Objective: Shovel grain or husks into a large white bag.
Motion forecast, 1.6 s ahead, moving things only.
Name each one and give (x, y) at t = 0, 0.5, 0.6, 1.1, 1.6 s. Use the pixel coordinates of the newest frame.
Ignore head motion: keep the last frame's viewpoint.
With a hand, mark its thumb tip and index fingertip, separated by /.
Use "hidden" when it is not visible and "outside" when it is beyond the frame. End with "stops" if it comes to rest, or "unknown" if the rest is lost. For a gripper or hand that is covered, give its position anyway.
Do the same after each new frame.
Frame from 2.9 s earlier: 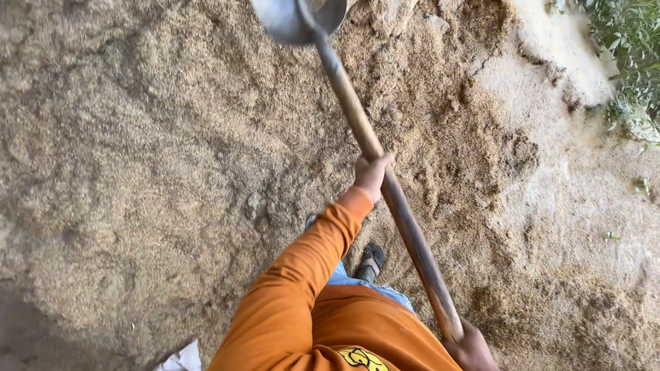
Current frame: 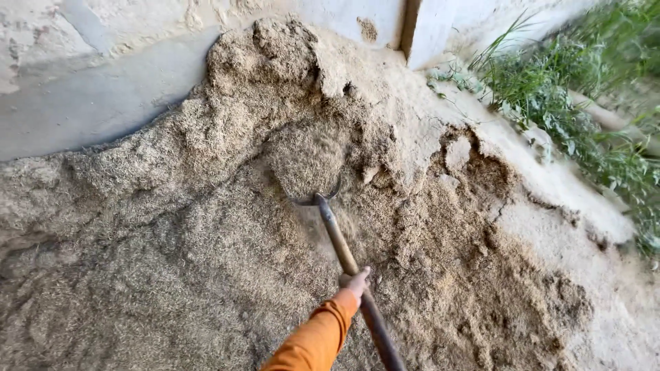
wooden-handled metal shovel: (342, 250) (346, 262) (345, 272) (328, 362) outside
left hand: (370, 268)/(367, 275) (377, 282)/(372, 288) (379, 291)/(374, 297) outside outside

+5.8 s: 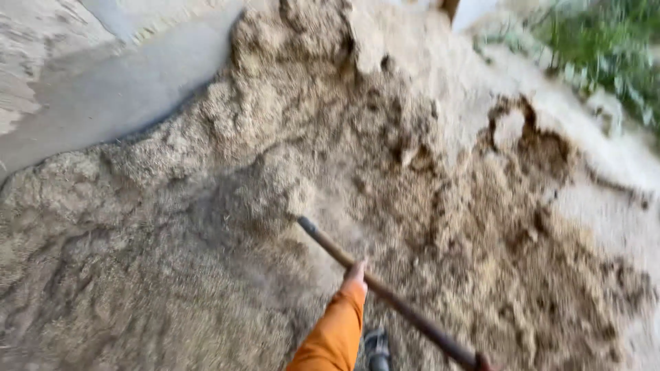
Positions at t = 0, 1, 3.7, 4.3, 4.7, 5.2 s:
wooden-handled metal shovel: (340, 257) outside outside outside outside outside
left hand: (364, 260)/(362, 265) outside outside outside outside outside
right hand: (474, 361)/(473, 351) outside outside outside outside outside

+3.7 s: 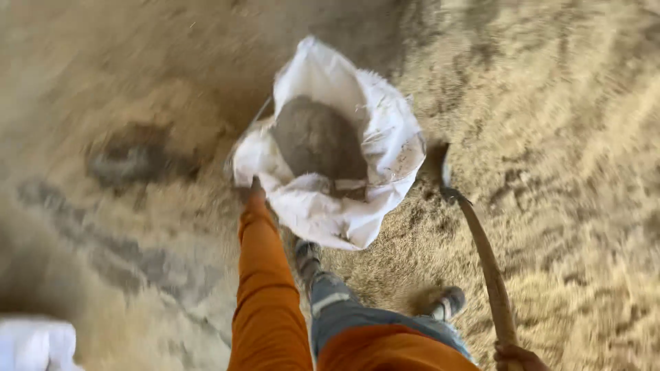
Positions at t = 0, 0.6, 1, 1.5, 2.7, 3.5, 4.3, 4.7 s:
wooden-handled metal shovel: (485, 253) (424, 266) (406, 285) (355, 247) (354, 266) (361, 256) (407, 292) (499, 317)
large open white woven bag: (330, 144) (333, 121) (327, 117) (290, 96) (292, 118) (306, 119) (322, 141) (346, 151)
left hand: (256, 173)/(229, 191) (246, 134)/(247, 147) (208, 107)/(202, 125) (219, 164)/(213, 155) (273, 233)/(282, 209) (245, 143)/(242, 148) (312, 208)/(301, 176) (337, 242)/(335, 212)
right hand: (504, 344)/(496, 344) (401, 370)/(399, 370) (374, 368)/outside (310, 310)/(313, 317) (287, 342)/(282, 360) (282, 342)/(281, 356) outside outside

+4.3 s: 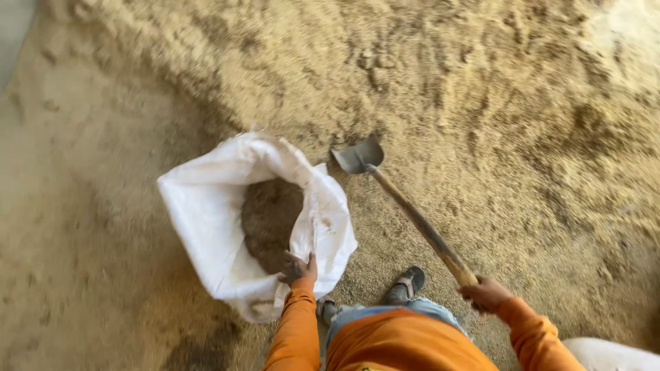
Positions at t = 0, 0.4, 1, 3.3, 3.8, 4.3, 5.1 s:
wooden-handled metal shovel: (409, 210) (451, 157) (472, 35) outside outside outside outside
large open white woven bag: (263, 225) (253, 229) (286, 247) stops
left hand: (313, 253)/(285, 250) (350, 244)/(326, 235) (415, 109)/(420, 132) outside outside outside outside
right hand: (458, 292)/(464, 293) (513, 204)/(517, 208) (524, 43)/(530, 36) unknown

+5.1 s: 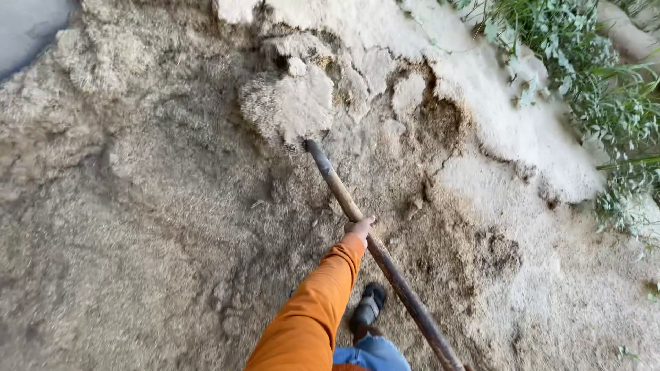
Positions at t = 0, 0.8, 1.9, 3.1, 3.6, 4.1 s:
wooden-handled metal shovel: (348, 204) (218, 362) outside (228, 351) (350, 350) (277, 229)
left hand: (371, 217)/(364, 216) (237, 343)/(245, 356) outside (261, 345)/(265, 346) (372, 362)/(368, 368) (300, 241)/(297, 249)
right hand: (444, 329)/(460, 323) (413, 330)/(408, 314) outside outside unknown

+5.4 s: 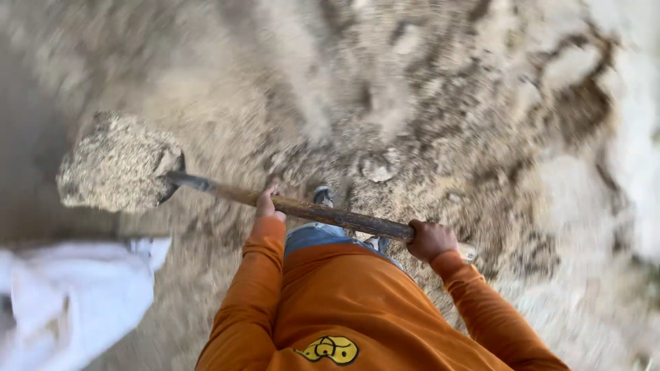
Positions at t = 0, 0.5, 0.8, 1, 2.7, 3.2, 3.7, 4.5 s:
wooden-handled metal shovel: (253, 198) (181, 296) (92, 360) (55, 367) (299, 185) (398, 253) (314, 142) (277, 106)
left hand: (269, 186)/(271, 193) (203, 267)/(210, 270) (121, 325)/(129, 325) (91, 331)/(106, 331) (321, 184)/(320, 190) (416, 267)/(411, 271) (333, 153)/(330, 158) (297, 107)/(298, 118)
right hand: (409, 235)/(411, 235) (307, 238)/(309, 233) (213, 272)/(215, 264) (184, 282)/(188, 273) (408, 345)/(419, 333) unknown

